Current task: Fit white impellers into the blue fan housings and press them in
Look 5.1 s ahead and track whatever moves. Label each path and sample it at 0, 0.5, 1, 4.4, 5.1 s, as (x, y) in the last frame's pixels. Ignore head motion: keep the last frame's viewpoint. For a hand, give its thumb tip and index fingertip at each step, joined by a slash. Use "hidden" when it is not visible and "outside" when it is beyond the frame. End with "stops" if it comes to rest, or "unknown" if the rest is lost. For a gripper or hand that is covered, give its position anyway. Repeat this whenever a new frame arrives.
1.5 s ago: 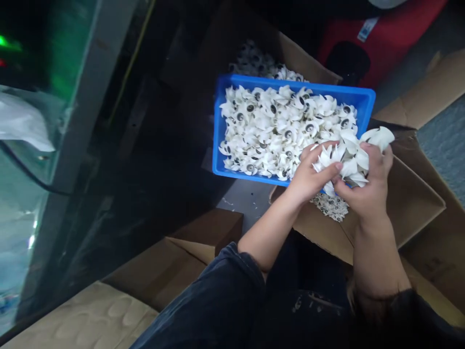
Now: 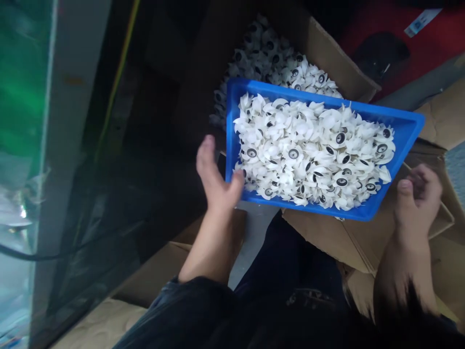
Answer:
blue plastic tray of white impellers: (316, 150) (324, 170) (272, 291) outside outside
blue fan housing with impeller: hidden hidden hidden (121, 218) (11, 241)
left hand: (245, 170)/(222, 141) (231, 167)/(238, 168) (166, 336)/(193, 300) unknown
right hand: (391, 183)/(412, 166) (400, 179)/(396, 173) (369, 252)/(360, 215) unknown

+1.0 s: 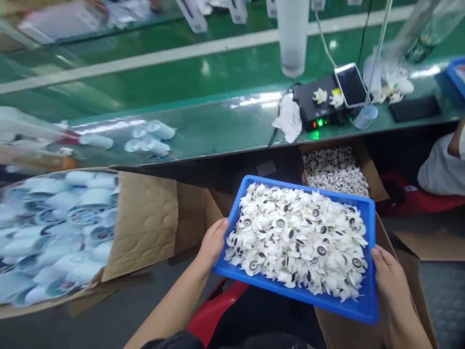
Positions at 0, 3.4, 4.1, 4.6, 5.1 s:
blue plastic tray of white impellers: (298, 242) (238, 122) stops
blue fan housing with impeller: hidden (199, 161) (173, 133) (150, 96) (141, 90)
blue fan housing with impeller: hidden (156, 125) (156, 125) (156, 125) (129, 72)

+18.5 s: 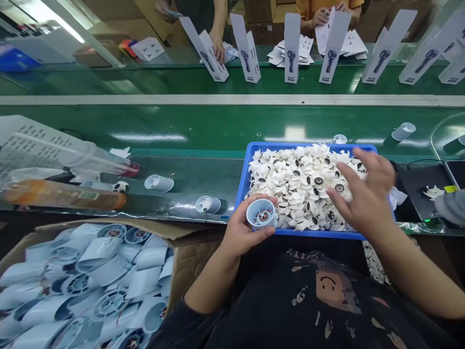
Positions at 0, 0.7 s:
right hand: (323, 186)/(323, 169) (321, 191)/(313, 193)

